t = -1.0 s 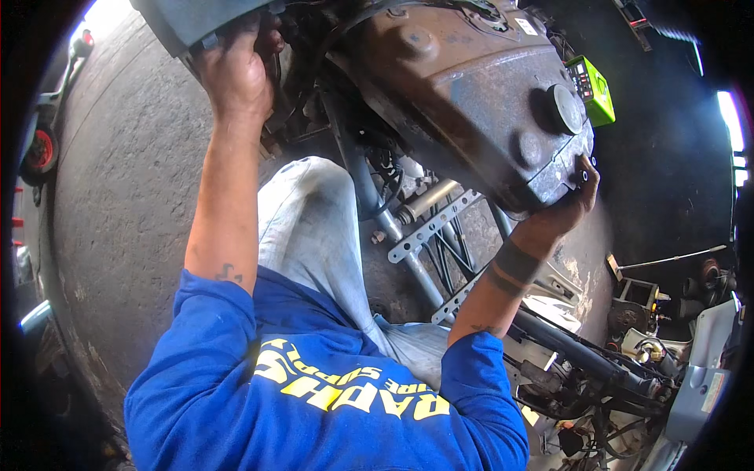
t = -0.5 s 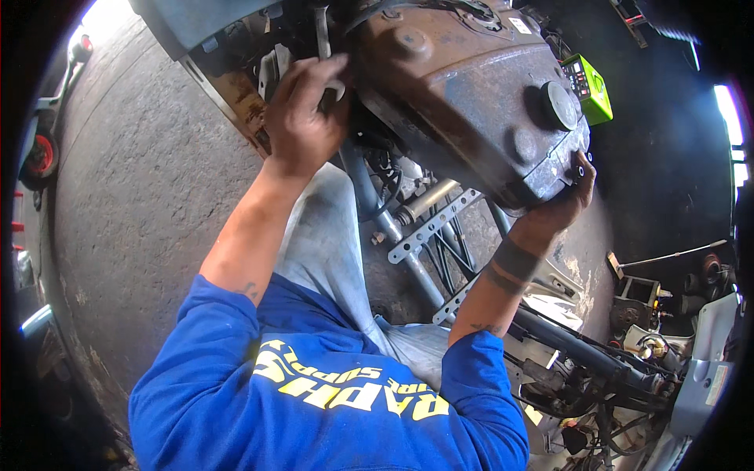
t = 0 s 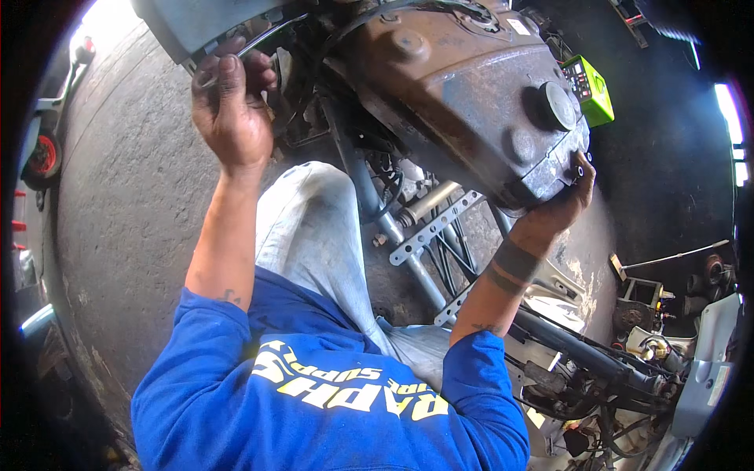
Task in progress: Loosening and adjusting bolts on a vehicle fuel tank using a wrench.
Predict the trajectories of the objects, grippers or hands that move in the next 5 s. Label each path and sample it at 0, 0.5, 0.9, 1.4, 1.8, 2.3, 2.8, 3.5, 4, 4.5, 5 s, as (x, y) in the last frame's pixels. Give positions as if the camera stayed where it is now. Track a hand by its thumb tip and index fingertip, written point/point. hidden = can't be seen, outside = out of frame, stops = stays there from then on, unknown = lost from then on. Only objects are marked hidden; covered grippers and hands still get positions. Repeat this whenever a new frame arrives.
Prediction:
rusty metal fuel tank: (469, 98) (469, 98) (470, 100) (470, 100) (471, 99) (470, 97) (481, 98) (477, 90) (468, 88) (464, 82) (487, 85)
metal wrench: (250, 47) hidden hidden hidden hidden (354, 68) hidden hidden hidden hidden hidden
left hand: (225, 66)/(236, 48) (231, 28)/(238, 17) (245, 25)/(247, 12) (248, 22)/(257, 12) (265, 18)/(265, 14) (346, 57)/(357, 29) (430, 22)/(428, 17) (386, 62)/(407, 49) (303, 35)/(301, 34) (324, 18)/(319, 29) (320, 12)/(306, 6)
right hand: (588, 164)/(580, 152) (587, 163)/(579, 151) (587, 162)/(579, 149) (585, 160)/(577, 149) (585, 161)/(577, 149) (584, 160)/(574, 143) (581, 160)/(571, 140) (581, 158)/(569, 152) (579, 154)/(567, 146) (567, 152)/(562, 148) (567, 148)/(566, 137)

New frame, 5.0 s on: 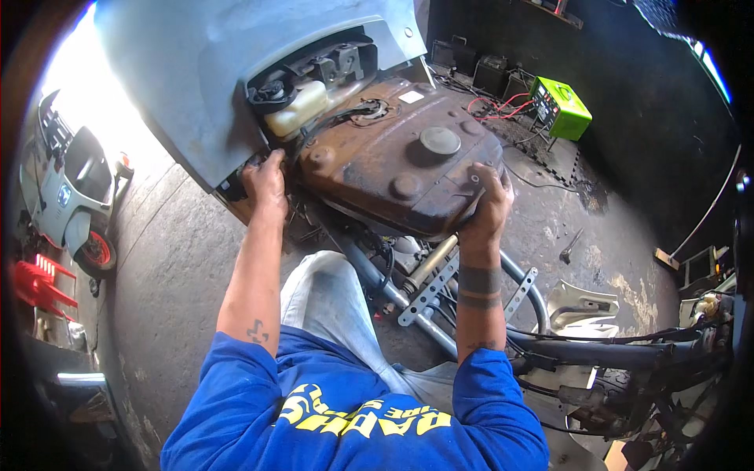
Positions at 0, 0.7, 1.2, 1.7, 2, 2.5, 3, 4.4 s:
right hand: (481, 168)/(480, 159) (484, 167)/(480, 159) (485, 166)/(479, 161) (487, 168)/(480, 163) (487, 166)/(484, 162) (488, 167)/(485, 162) (490, 167)/(487, 163) (504, 174)/(489, 165)

